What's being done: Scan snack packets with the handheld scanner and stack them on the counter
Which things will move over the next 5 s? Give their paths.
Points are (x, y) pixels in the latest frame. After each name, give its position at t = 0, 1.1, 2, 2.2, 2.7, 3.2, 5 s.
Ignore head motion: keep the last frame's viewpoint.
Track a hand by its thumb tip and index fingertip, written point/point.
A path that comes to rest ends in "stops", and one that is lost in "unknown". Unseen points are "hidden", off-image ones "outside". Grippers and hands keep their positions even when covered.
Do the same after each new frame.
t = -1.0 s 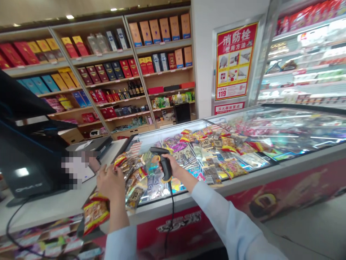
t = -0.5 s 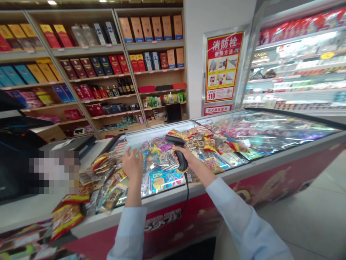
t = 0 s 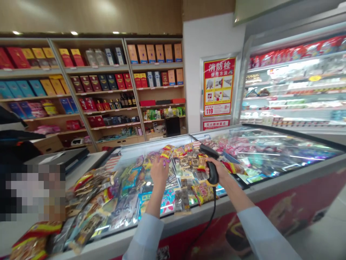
black and yellow handheld barcode scanner: (212, 167) (216, 174) (194, 182) (193, 180) (188, 181) (154, 180) (144, 173)
small clear packet of brown snacks: hidden (178, 154) (156, 155) (153, 152) (146, 156) (78, 179) hidden
left hand: (165, 162)/(165, 159) (180, 156)/(178, 155) (159, 157)/(155, 163) (156, 157)/(151, 162) (147, 158)/(144, 163) (84, 181)/(82, 179) (89, 184)/(87, 180)
right hand: (205, 159)/(207, 163) (211, 165)/(212, 170) (185, 173)/(189, 177) (184, 173)/(187, 177) (178, 173)/(181, 176) (149, 172)/(151, 176) (139, 164)/(139, 170)

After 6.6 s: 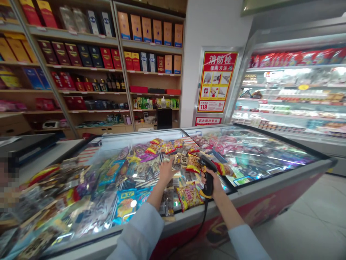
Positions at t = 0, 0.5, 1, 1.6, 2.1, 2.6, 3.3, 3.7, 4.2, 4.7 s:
black and yellow handheld barcode scanner: (209, 178) (205, 172) (200, 175) (204, 172) (171, 173) (107, 183) (99, 196) (98, 198) (100, 198) (110, 192)
small clear packet of brown snacks: (175, 159) (163, 152) (156, 142) (156, 144) (56, 165) outside outside outside outside outside
left hand: (177, 169)/(173, 159) (166, 161)/(164, 150) (158, 153)/(157, 143) (159, 154)/(155, 143) (76, 174)/(64, 158) (8, 209)/outside (18, 207)/(9, 201) (18, 208)/outside (15, 212)/(4, 204) (12, 203)/outside
right hand: (205, 168)/(206, 173) (202, 163)/(200, 164) (197, 166)/(191, 167) (201, 167)/(197, 166) (170, 163)/(166, 165) (103, 174)/(100, 179) (96, 187)/(93, 191) (95, 188)/(92, 192) (97, 186)/(93, 191) (102, 181)/(103, 185)

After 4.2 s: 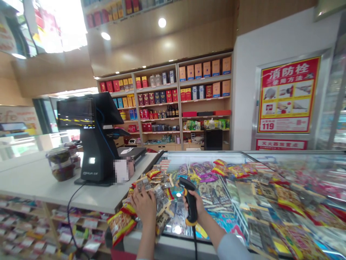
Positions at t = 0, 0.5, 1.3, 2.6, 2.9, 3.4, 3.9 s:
black and yellow handheld barcode scanner: (191, 201) (208, 197) (297, 199) hidden (312, 206) stops
small clear packet of brown snacks: (143, 185) (152, 184) hidden hidden hidden hidden hidden
left hand: (149, 191)/(145, 184) (159, 183)/(147, 176) (220, 178)/(213, 168) (240, 174)/(235, 174) (241, 173)/(236, 172) (239, 174)/(236, 169) (239, 175)/(234, 178)
right hand: (189, 189)/(185, 193) (201, 185)/(200, 188) (282, 184)/(285, 189) unknown

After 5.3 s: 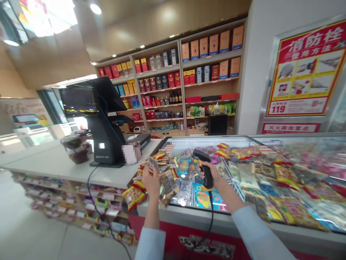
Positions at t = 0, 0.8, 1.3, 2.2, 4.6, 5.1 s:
black and yellow handheld barcode scanner: (206, 171) (196, 178) (196, 179) (232, 170) (323, 194) (324, 195)
small clear packet of brown snacks: (263, 169) (263, 169) (263, 169) (263, 169) (249, 154) (248, 154)
left hand: (153, 167)/(153, 165) (156, 174)/(153, 170) (155, 175)/(154, 172) (169, 166)/(168, 165) (257, 160)/(247, 152) (250, 162)/(244, 152)
right hand: (200, 163)/(201, 165) (191, 171)/(191, 174) (191, 171)/(192, 175) (224, 161)/(226, 165) (315, 179)/(306, 183) (319, 182)/(306, 184)

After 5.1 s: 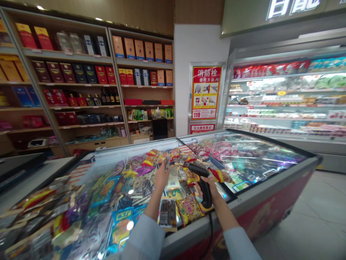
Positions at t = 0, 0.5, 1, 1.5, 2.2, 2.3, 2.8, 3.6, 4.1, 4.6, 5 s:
black and yellow handheld barcode scanner: (204, 186) (205, 183) (136, 198) (119, 206) (98, 217) (98, 217) (99, 216) (125, 201) (173, 182) (184, 178) (190, 176)
small clear packet of brown snacks: (167, 161) (155, 160) (54, 193) outside (4, 225) (2, 226) (1, 226) (9, 225) stops
left hand: (168, 169)/(165, 159) (157, 168)/(151, 155) (70, 204)/(56, 184) outside (13, 231)/(5, 221) (13, 231)/(5, 221) (11, 232)/outside (40, 218)/(25, 215) (98, 188)/(87, 183) (149, 162)/(144, 157) (155, 165)/(149, 157)
right hand: (201, 177)/(197, 180) (202, 174)/(199, 175) (134, 186)/(132, 192) unknown

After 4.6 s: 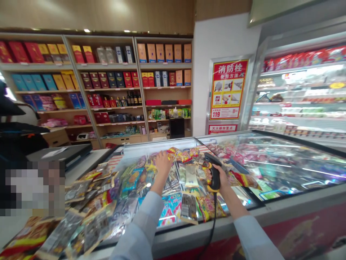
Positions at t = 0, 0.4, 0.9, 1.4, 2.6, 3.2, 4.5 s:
black and yellow handheld barcode scanner: (204, 176) (211, 175) (213, 175) (213, 178) (165, 178) (133, 192) (135, 192)
small yellow and red snack packet: (172, 152) (172, 152) (173, 153) (175, 148) (113, 174) (86, 178) (86, 178)
left hand: (170, 158)/(165, 153) (174, 161)/(169, 154) (174, 158)/(170, 150) (174, 156)/(172, 143) (120, 179)/(111, 172) (97, 180)/(88, 172) (95, 178)/(80, 175)

